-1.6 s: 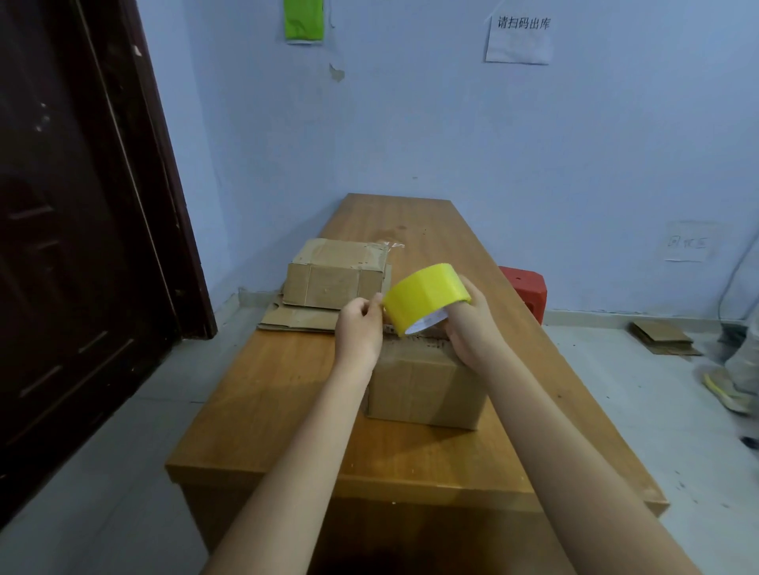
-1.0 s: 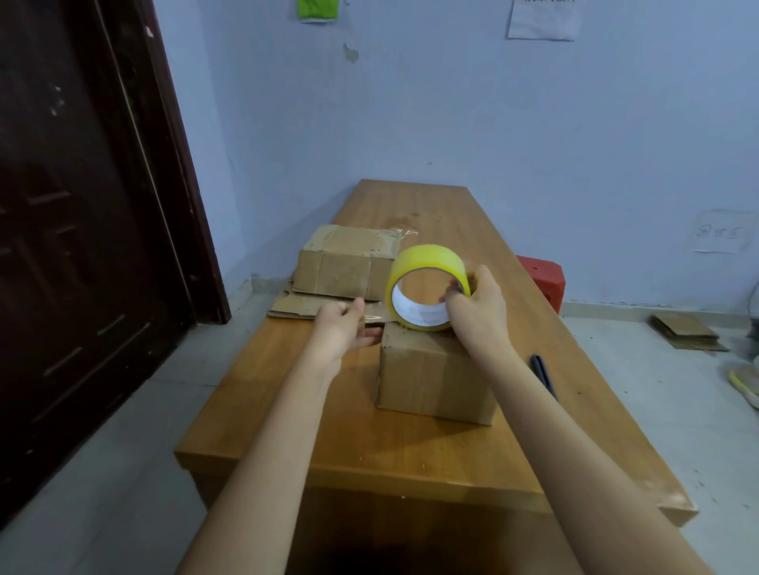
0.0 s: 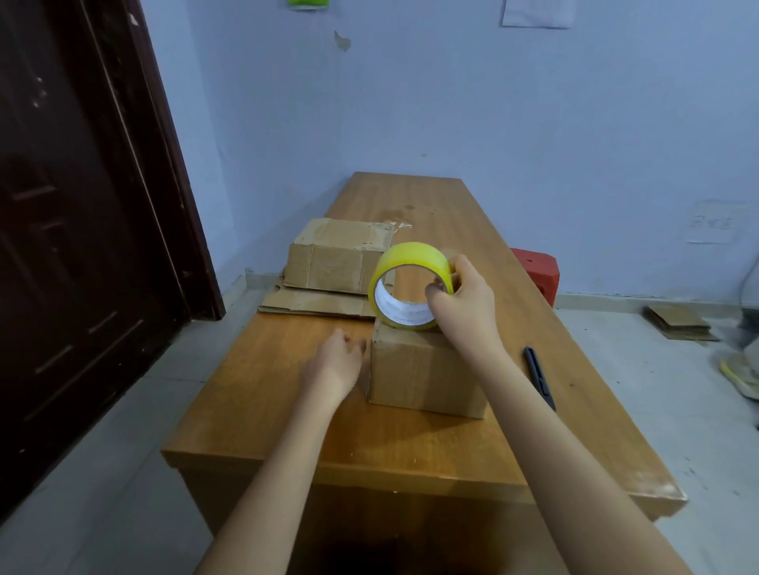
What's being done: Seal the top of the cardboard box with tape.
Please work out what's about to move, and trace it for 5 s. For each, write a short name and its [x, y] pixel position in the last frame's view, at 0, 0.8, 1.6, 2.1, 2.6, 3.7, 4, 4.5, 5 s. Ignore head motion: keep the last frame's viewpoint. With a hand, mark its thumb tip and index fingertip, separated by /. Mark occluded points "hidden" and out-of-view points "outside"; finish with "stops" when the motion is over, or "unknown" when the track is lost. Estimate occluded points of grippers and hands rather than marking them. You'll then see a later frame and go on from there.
yellow tape roll: [410, 286] [411, 286] [392, 274] [391, 278] [422, 280] [436, 281] [435, 280] [433, 280] [454, 286]
small cardboard box with printed top: [427, 363] [435, 367] [415, 351] stops
left hand: [357, 330]/[351, 331] [402, 326]/[401, 334] [410, 325]/[373, 298] [408, 331]/[364, 311] [405, 327]/[367, 285] [420, 334]/[381, 318] [420, 337]/[381, 321] [437, 340]/[386, 322] [436, 334]/[392, 310]
right hand: [435, 287]/[443, 288] [424, 303]/[439, 306] [404, 296]/[412, 287] [412, 293]/[413, 283] [444, 285]/[449, 287] [455, 275]/[447, 260] [453, 280]/[448, 265] [447, 277]/[437, 285] [472, 274]/[469, 279]

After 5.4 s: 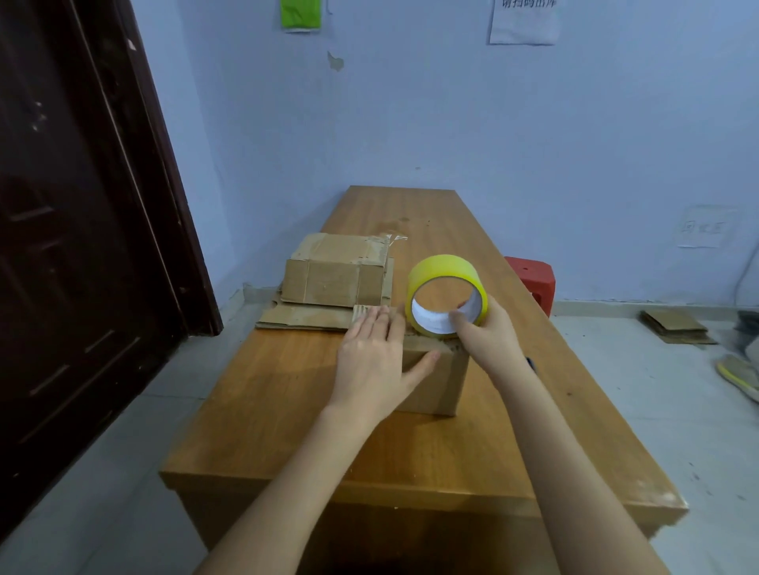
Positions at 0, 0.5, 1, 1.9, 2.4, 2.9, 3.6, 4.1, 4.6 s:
yellow tape roll: [446, 296] [470, 301] [463, 302] [481, 308] [492, 324] [485, 335] [487, 334] [484, 347] [495, 340]
small cardboard box with printed top: [407, 364] [405, 366] [400, 366] [397, 366] [390, 363] [383, 364] stops
left hand: [431, 347]/[388, 326] [426, 352]/[397, 320] [464, 360]/[409, 333] [452, 367]/[408, 344] [467, 351]/[431, 296] [457, 385]/[430, 335] [448, 378]/[436, 335] [447, 374]/[431, 334] [451, 379]/[430, 328]
right hand: [452, 308]/[457, 311] [483, 302]/[479, 294] [469, 314]/[463, 305] [483, 323]/[475, 312] [473, 342]/[478, 330] [467, 356]/[473, 345] [479, 344]/[483, 335] [501, 311]/[495, 328] [503, 295]/[516, 305]

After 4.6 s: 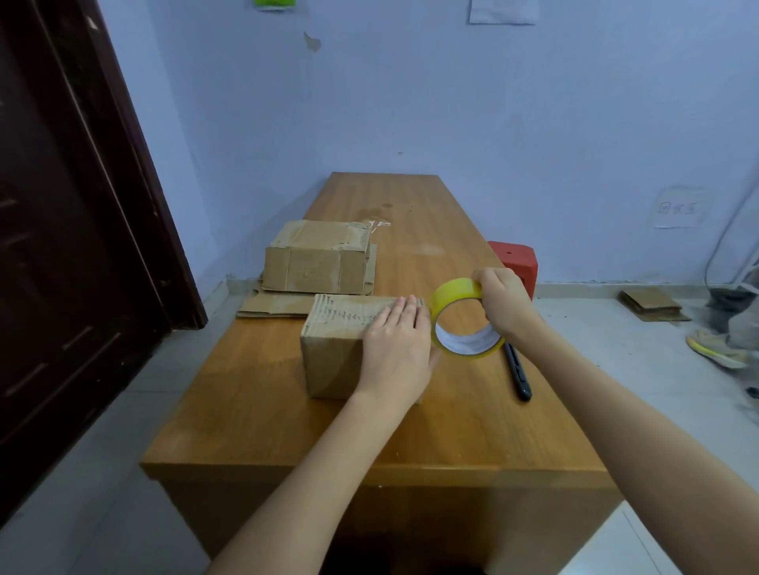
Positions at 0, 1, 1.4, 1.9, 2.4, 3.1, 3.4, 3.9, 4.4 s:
yellow tape roll: [467, 318] [481, 357] [475, 359] [478, 352] stops
black utility knife: [517, 371] [517, 371] [517, 371] [517, 371] [517, 371] [516, 357] [514, 345] [459, 331] [447, 331]
left hand: [432, 361]/[411, 312] [426, 335]/[413, 281] [430, 357]/[417, 284] [418, 368]/[411, 285] stops
right hand: [482, 277]/[493, 286] [436, 319]/[470, 334] [437, 301]/[441, 302] [399, 327]/[408, 305] [390, 319]/[402, 307] [510, 358]/[530, 370] [518, 348]/[527, 355] [464, 330]/[445, 331] [449, 324]/[438, 333]

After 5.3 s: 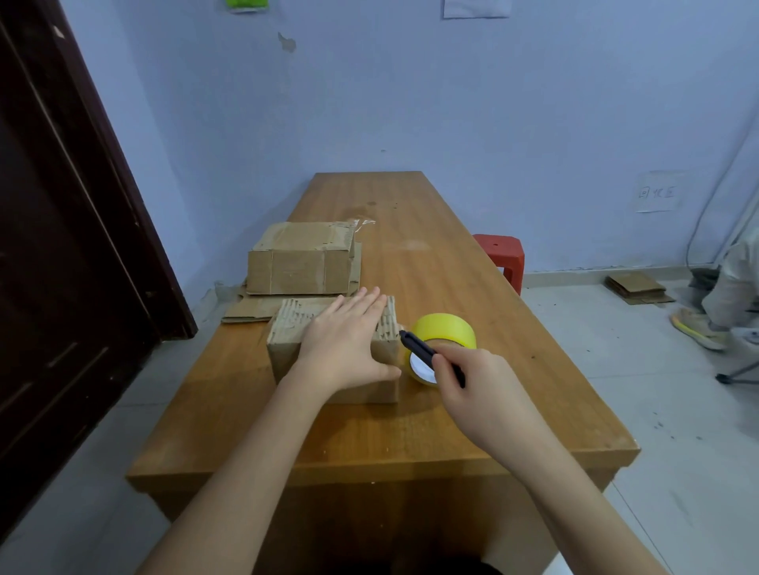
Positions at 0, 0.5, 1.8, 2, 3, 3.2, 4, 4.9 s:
yellow tape roll: [441, 346] [441, 346] [441, 346] [441, 346] [443, 372] [448, 380] [502, 366] [487, 369]
black utility knife: [432, 358] [464, 327] [520, 349] hidden hidden hidden [529, 368] [529, 368]
left hand: [409, 360]/[390, 276] [408, 358]/[390, 276] [409, 358]/[389, 275] [408, 357]/[388, 276] [408, 360]/[399, 280] [408, 359]/[399, 280] [405, 343]/[384, 287] [390, 354]/[382, 291]
right hand: [437, 349]/[423, 361] [482, 328]/[460, 326] [533, 361]/[539, 364] [509, 310]/[520, 300] [416, 341]/[414, 353] [422, 346]/[425, 357] [460, 358]/[447, 328] [373, 306]/[373, 280]

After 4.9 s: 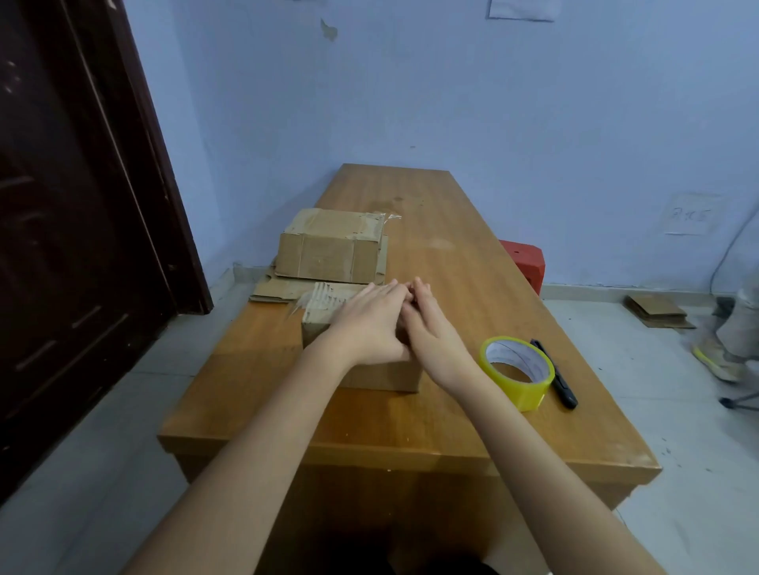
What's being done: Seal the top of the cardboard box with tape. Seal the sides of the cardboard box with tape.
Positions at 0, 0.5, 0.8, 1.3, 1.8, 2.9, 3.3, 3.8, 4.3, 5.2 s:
yellow tape roll: [516, 372] [516, 372] [516, 372] [516, 372] [516, 372] [509, 373] [517, 376] [567, 386] [533, 358] [490, 342]
small cardboard box with printed top: [362, 338] [353, 337] [357, 336] [359, 337] [389, 339] [411, 334] [421, 331] [432, 326] stops
left hand: [420, 347]/[416, 285] [361, 299]/[355, 274] [336, 298]/[312, 270] [335, 304]/[316, 278] [357, 341]/[339, 284] [418, 366]/[389, 315] [440, 356]/[424, 291] [519, 371]/[515, 326] [467, 318]/[468, 331] [392, 288]/[382, 313]
right hand: [408, 299]/[408, 273] [401, 302]/[407, 280] [399, 302]/[406, 279] [398, 302]/[405, 278] [427, 300]/[427, 301] [476, 385]/[512, 339] [489, 392]/[515, 333] [559, 430]/[532, 327] [555, 345]/[532, 315] [498, 285]/[526, 338]

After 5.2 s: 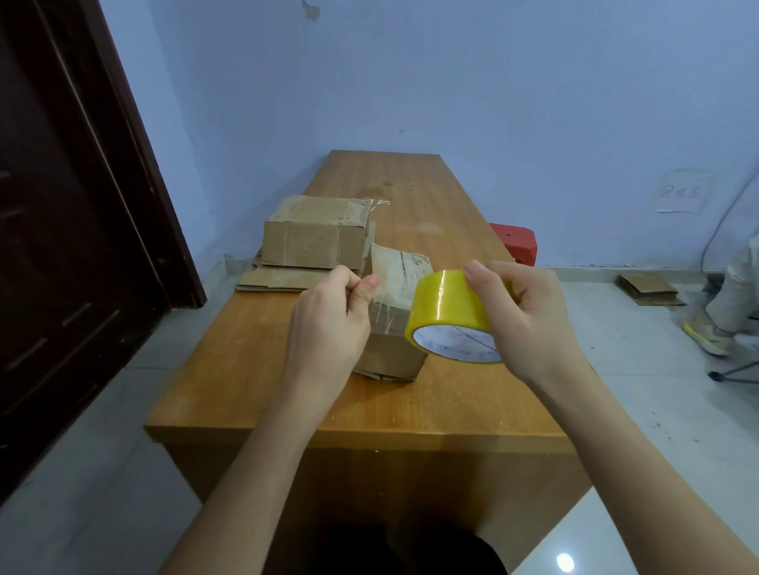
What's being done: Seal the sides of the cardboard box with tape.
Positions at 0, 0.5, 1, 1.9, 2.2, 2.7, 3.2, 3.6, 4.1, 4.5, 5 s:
yellow tape roll: [459, 317] [488, 314] [512, 333] [486, 335] [469, 339] [471, 330] [464, 333] [464, 334] [452, 338] [445, 345] [455, 339]
small cardboard box with printed top: [391, 314] [391, 314] [391, 314] [391, 314] [382, 303] [376, 305] [380, 308] [380, 309] [369, 310] [359, 313] [361, 316]
left hand: [371, 270]/[362, 295] [350, 243]/[353, 276] [380, 270]/[371, 290] [365, 271]/[355, 291] [343, 287]/[337, 305] [340, 292]/[341, 325] [339, 293]/[339, 315] [333, 309]/[329, 290] [358, 335]/[340, 303] [369, 334]/[327, 275] [373, 339]/[360, 297]
right hand: [471, 261]/[501, 314] [484, 274]/[525, 311] [459, 289]/[517, 303] [432, 298]/[488, 310] [412, 296]/[466, 314] [406, 292]/[412, 278] [408, 289]/[398, 279] [407, 290]/[399, 282] [399, 292]/[390, 283] [389, 297]/[382, 286] [408, 297]/[385, 290]

